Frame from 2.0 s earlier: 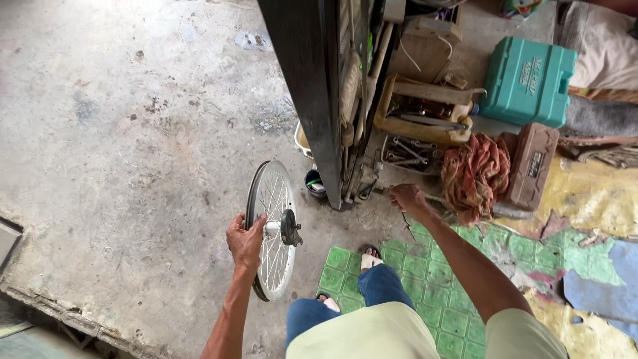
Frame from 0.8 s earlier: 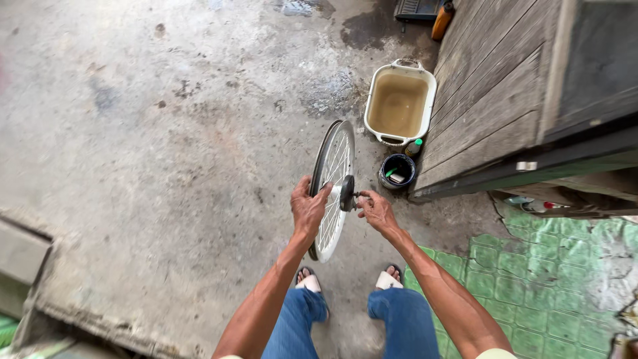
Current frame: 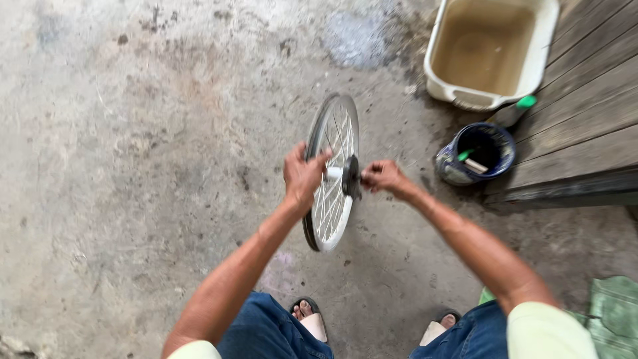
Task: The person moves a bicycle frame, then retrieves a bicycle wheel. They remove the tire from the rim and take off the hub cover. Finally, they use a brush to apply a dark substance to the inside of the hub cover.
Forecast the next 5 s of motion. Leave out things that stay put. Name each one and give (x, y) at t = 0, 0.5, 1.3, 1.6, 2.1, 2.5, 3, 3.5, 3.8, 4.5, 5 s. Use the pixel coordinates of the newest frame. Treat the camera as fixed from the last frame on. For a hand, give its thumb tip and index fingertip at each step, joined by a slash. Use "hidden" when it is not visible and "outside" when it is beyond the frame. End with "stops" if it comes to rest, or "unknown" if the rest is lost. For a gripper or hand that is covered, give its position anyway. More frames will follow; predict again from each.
left hand: (330, 150)/(322, 154) (311, 121)/(309, 141) (347, 158)/(332, 166) (349, 159)/(333, 170) (349, 158)/(334, 153) (350, 159)/(336, 164) (354, 160)/(341, 166) (354, 161)/(339, 168) stops
right hand: (352, 169)/(354, 175) (365, 164)/(363, 170) (368, 166)/(365, 166) (369, 162)/(365, 169) (361, 173)/(363, 164) (362, 170)/(363, 168) (366, 167)/(367, 171) (367, 160)/(367, 177) stops

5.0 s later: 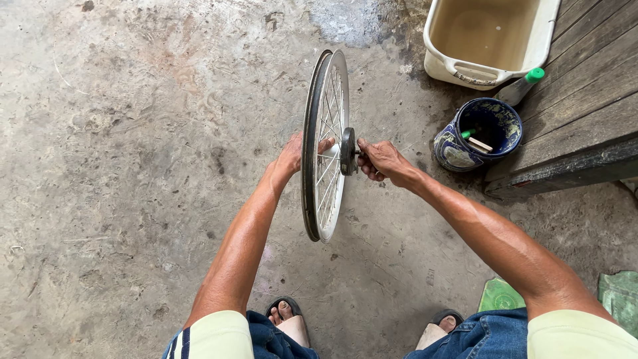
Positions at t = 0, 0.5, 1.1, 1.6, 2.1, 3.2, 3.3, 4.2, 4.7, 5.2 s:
right hand: (356, 138)/(359, 162) (359, 139)/(360, 163) (359, 135)/(364, 160) (354, 141)/(357, 162) (353, 144)/(358, 162) (348, 152)/(351, 148) (348, 154)/(350, 145) (353, 143)/(351, 156) stops

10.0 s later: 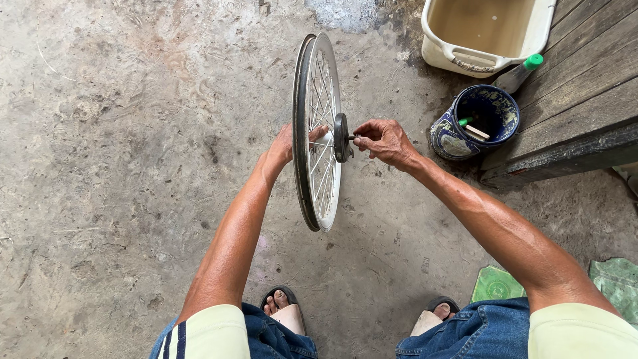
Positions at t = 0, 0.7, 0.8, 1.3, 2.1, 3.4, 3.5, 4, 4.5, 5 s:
white spoked bicycle wheel: (318, 133) (315, 132) (317, 132) (318, 131) (324, 134) (303, 134) (305, 135) (278, 140) (267, 149) (262, 151)
round black hub cover: (342, 138) (341, 136) (341, 136) (342, 137) (354, 140) (377, 141) (378, 141) (377, 142) (373, 148) (375, 150)
small metal axle nut: (357, 137) (363, 176) (364, 183) (367, 207) stops
left hand: (330, 127)/(316, 143) (330, 126)/(319, 134) (330, 126)/(318, 142) (331, 127)/(315, 141) (336, 131)/(319, 144) (317, 128)/(303, 139) (318, 129)/(301, 144) (277, 134)/(260, 111) (220, 120)/(219, 118) (196, 124)/(201, 127)
right hand: (355, 140)/(355, 134) (375, 175)/(374, 176) (379, 184)/(379, 187) (340, 170)/(354, 108) (348, 172)/(353, 114) (393, 109)/(362, 137) (395, 109)/(362, 137) (392, 111)/(362, 141) (385, 118)/(361, 149) (383, 123)/(362, 148)

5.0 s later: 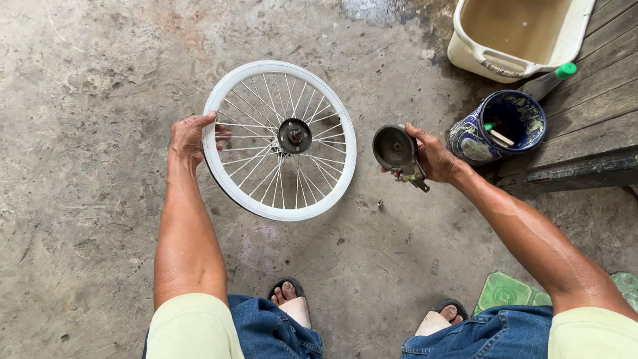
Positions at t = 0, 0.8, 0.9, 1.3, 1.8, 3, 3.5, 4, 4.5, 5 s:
white spoked bicycle wheel: (280, 141) (259, 147) (254, 147) stops
round black hub cover: (396, 149) (395, 146) (396, 144) (398, 109) (418, 89) (456, 110) (451, 108) (428, 101) (432, 90) (437, 83)
green-handled brush: (488, 127) (488, 127) (488, 127) (488, 127) (488, 127) (488, 127) (488, 127) (490, 130) (519, 87) (491, 85)
left hand: (214, 108)/(217, 112) (198, 114)/(182, 124) (213, 103)/(176, 101) (386, 67)/(384, 71) (414, 38)/(428, 71) (437, 71)/(480, 76) (430, 73)/(471, 82) (407, 65)/(446, 77) (411, 56)/(446, 63) (418, 47)/(448, 55)
right hand: (408, 122)/(382, 146) (401, 136)/(393, 134) (399, 136)/(398, 125) (381, 122)/(411, 90) (390, 101)/(453, 58) (519, 126)/(518, 106) (509, 125)/(495, 112) (495, 130)/(489, 123) (500, 86)/(500, 84) (479, 87)/(475, 90)

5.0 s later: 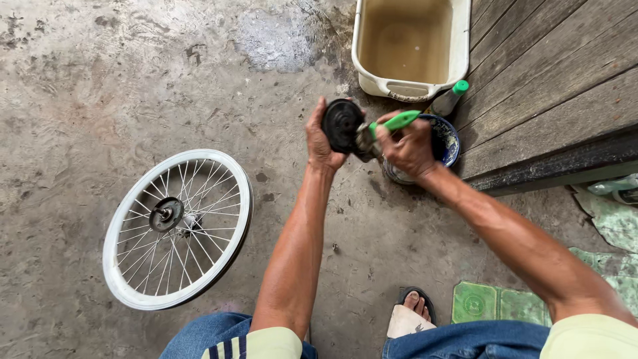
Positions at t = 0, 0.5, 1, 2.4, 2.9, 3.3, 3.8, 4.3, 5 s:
round black hub cover: (344, 127) (362, 137) (359, 148) (352, 143) (336, 130) (328, 126) (341, 131) (353, 153) (346, 149)
green-handled brush: (387, 127) (384, 112) (381, 122) (384, 121) (380, 139) (368, 157) (386, 124) (381, 108) (401, 101)
left hand: (317, 99)/(346, 100) (340, 101)/(365, 110) (346, 105)/(370, 116) (329, 108)/(362, 116) (307, 101)/(341, 102) (299, 102)/(334, 98) (304, 101)/(353, 102) (347, 118)/(360, 152) (332, 115)/(364, 119)
right hand: (379, 128)/(377, 130) (372, 121)/(373, 119) (372, 119)/(375, 119) (377, 126)/(377, 125) (370, 146)/(372, 149) (368, 149)/(371, 156) (377, 123)/(379, 126) (377, 106)/(378, 112) (394, 101)/(390, 110)

